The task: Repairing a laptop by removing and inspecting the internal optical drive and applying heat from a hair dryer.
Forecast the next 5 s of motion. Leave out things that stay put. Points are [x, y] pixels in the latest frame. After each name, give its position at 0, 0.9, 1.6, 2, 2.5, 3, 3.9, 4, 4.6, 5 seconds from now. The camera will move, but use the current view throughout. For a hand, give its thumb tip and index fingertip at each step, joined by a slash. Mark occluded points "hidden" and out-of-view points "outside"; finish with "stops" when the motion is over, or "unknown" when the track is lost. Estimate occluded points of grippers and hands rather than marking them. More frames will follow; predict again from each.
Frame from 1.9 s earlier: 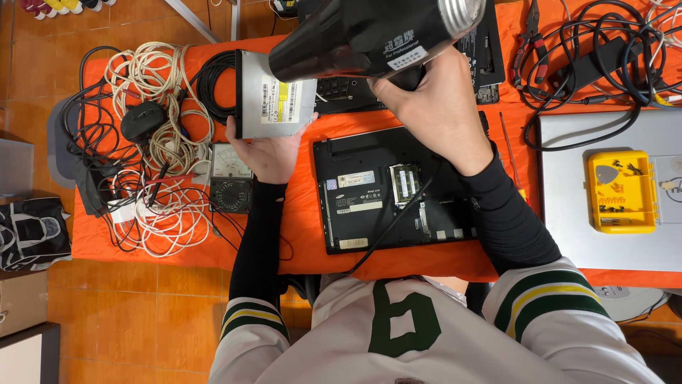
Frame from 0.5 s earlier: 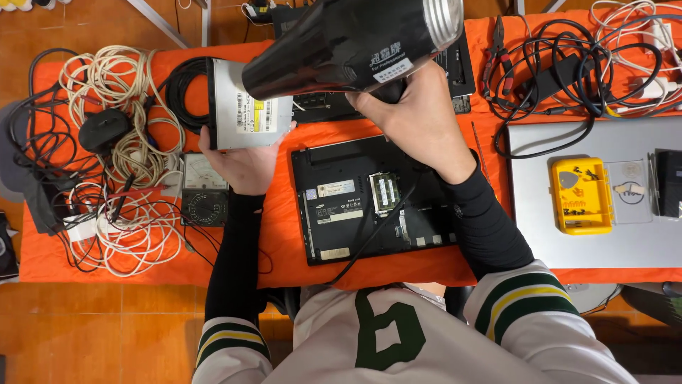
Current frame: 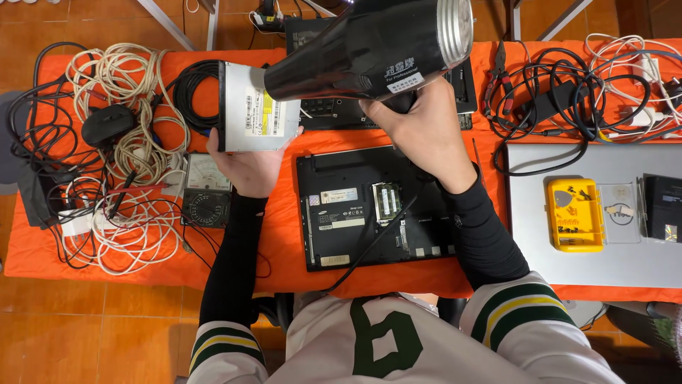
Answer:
black hair dryer: [373, 51] [366, 49] [363, 45] [357, 48] [344, 57] [360, 59] [381, 43] [390, 46] [378, 69] [384, 74]
silver optical drive: [259, 108] [261, 114] [260, 113] [257, 107] [255, 108] [270, 105] [276, 94] [279, 90] [272, 107] [280, 112]
left hand: [211, 132]/[245, 93] [218, 137]/[251, 97] [212, 135]/[246, 96] [214, 128]/[245, 91] [211, 132]/[237, 92] [229, 128]/[255, 96] [253, 109]/[291, 58] [244, 113]/[282, 63] [228, 134]/[267, 94] [240, 132]/[276, 98]
right hand: [366, 103]/[372, 87] [360, 96]/[370, 75] [362, 91]/[372, 68] [365, 90]/[376, 67] [360, 95]/[366, 75] [368, 92]/[369, 76] [389, 95]/[401, 70] [396, 92]/[411, 64] [374, 94]/[382, 78] [369, 99]/[374, 88]

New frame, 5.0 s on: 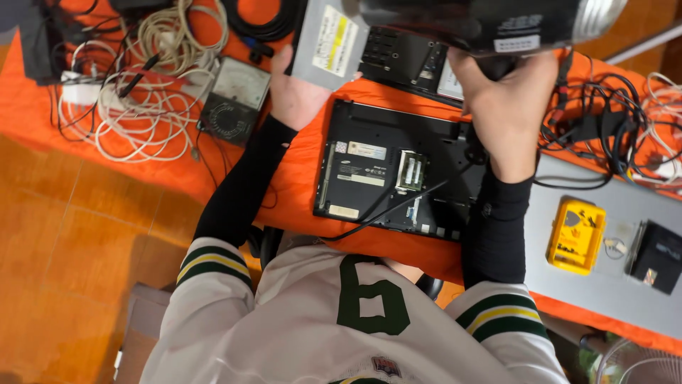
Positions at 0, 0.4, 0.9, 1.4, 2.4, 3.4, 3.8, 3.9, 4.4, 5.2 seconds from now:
black hair dryer: [485, 23] [471, 7] [472, 5] [472, 2] outside [439, 41] [429, 33] [427, 30] [420, 25] [424, 22]
silver optical drive: [330, 41] [332, 34] [338, 27] [337, 26] [325, 22] [308, 46] [306, 45] [302, 41] [303, 21] [298, 23]
left hand: [283, 46]/[329, 25] [292, 50]/[337, 29] [299, 40]/[341, 17] [299, 39]/[340, 17] [283, 36]/[327, 8] [262, 46]/[306, 21] [260, 46]/[306, 18] [258, 43]/[305, 15] [258, 36]/[304, 9] [251, 37]/[290, 3]
right hand: [456, 47]/[467, 36] [439, 51]/[447, 48] [445, 47]/[453, 36] [449, 45]/[459, 30] [441, 52]/[457, 33] [424, 62]/[434, 51] [415, 65]/[420, 48] [413, 65]/[418, 47] [409, 68]/[421, 46] [416, 62]/[425, 47]

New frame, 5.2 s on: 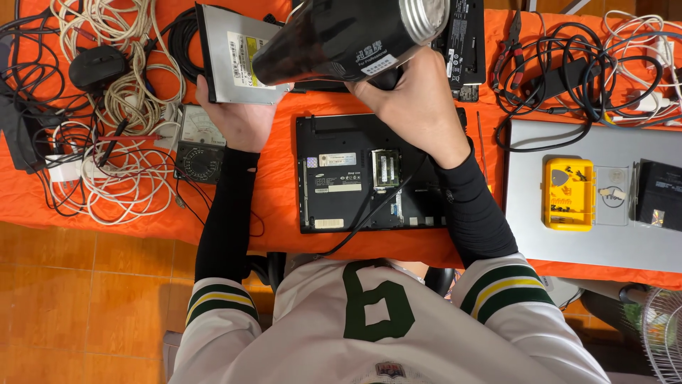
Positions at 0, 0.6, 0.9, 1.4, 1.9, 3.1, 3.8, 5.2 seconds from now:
black hair dryer: [350, 41] [349, 42] [347, 43] [347, 44] [355, 33] [356, 50] [349, 58] [282, 10]
silver optical drive: [243, 58] [243, 57] [242, 57] [228, 53] [228, 55] [247, 67] [257, 64] [168, 53]
left hand: [198, 82]/[232, 39] [199, 83]/[233, 40] [203, 81]/[236, 40] [191, 80]/[224, 40] [176, 86]/[212, 38] [300, 96]/[247, 75] [304, 97]/[255, 80] [141, 100]/[150, 36]
right hand: [352, 81]/[357, 64] [350, 83]/[354, 66] [347, 85]/[354, 68] [350, 90]/[357, 74] [354, 82]/[364, 60] [360, 96]/[368, 79] [353, 99]/[363, 88] [288, 34]/[298, 40]

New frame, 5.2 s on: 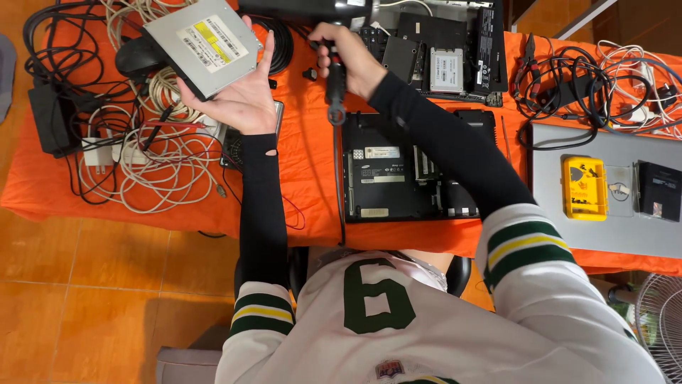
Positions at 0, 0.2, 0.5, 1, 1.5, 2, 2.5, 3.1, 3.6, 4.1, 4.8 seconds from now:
black hair dryer: [314, 11] [291, 11] [281, 13] [281, 23] stops
silver optical drive: [205, 47] [200, 43] [212, 37] [256, 44] [387, 87] [394, 90] [389, 97] [387, 81] stops
left hand: [178, 88]/[188, 32] [171, 89]/[183, 29] [172, 79]/[196, 17] [207, 72]/[242, 27] [316, 75]/[381, 70] [382, 110]/[389, 102] [376, 122]/[381, 117] [374, 110]/[378, 100] [380, 121]/[377, 94] stops
right hand: [314, 35]/[322, 41] [289, 38]/[295, 42] [267, 27]/[268, 53] [343, 22]/[325, 41] [424, 84]/[408, 85] [442, 96]/[421, 96] [434, 92]/[414, 107] [438, 94]/[418, 109] stops

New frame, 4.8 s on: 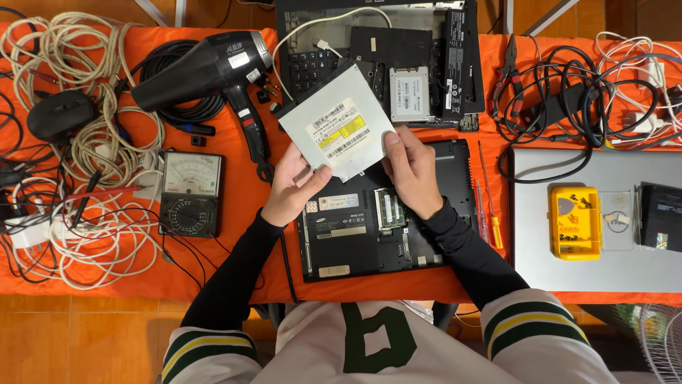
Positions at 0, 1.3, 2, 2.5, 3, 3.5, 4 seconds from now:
silver optical drive: [337, 124] [288, 102] [285, 96] [276, 93] [283, 103] [270, 106] [281, 109]
yellow and red screwdriver: [490, 198] [490, 198] [486, 206] [530, 117] [470, 117] [405, 100] [384, 113]
left hand: [328, 173]/[326, 137] [287, 146]/[275, 113] [276, 132]/[271, 100] [271, 131]/[273, 104] [274, 143]/[279, 114] [270, 146]/[274, 118] [279, 151]/[277, 124]
right hand: [391, 134]/[379, 146] [499, 207]/[501, 200] [488, 217]/[501, 216] [576, 120]/[587, 107] [501, 114]/[542, 92] [445, 104]/[459, 69] [413, 114]/[420, 84]

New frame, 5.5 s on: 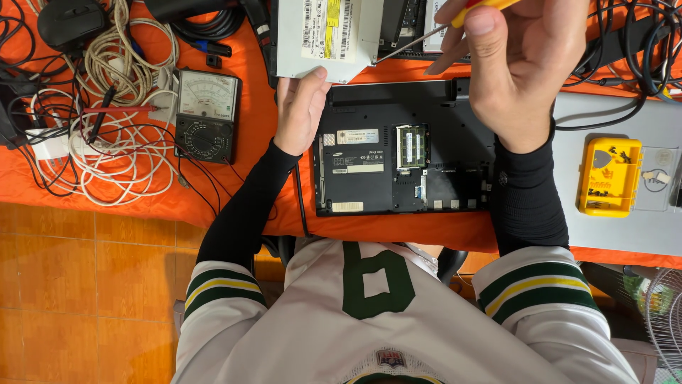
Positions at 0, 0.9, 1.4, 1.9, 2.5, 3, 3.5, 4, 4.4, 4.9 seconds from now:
silver optical drive: [327, 29] [328, 28] [328, 30] [327, 30] [330, 31] [330, 30] [333, 29] [331, 33] [335, 27] [343, 28]
yellow and red screwdriver: [454, 23] [454, 25] [454, 23] [448, 28] [454, 32] [454, 31] [448, 32] [424, 59] [422, 64] [424, 69]
left hand: [318, 75]/[316, 44] [319, 74]/[318, 45] [320, 75]/[321, 48] [319, 75]/[321, 47] [320, 74]/[322, 48] [321, 75]/[323, 47] [323, 74]/[324, 44] [333, 73]/[335, 49] [340, 70]/[340, 46] [345, 69]/[347, 49]
right hand: [481, 23]/outside [481, 23]/outside [465, 25]/outside [455, 34]/[480, 3] [469, 41]/outside [467, 41]/outside [448, 35]/outside [407, 66]/[440, 23] [422, 62]/[435, 44] [421, 66]/[429, 36]

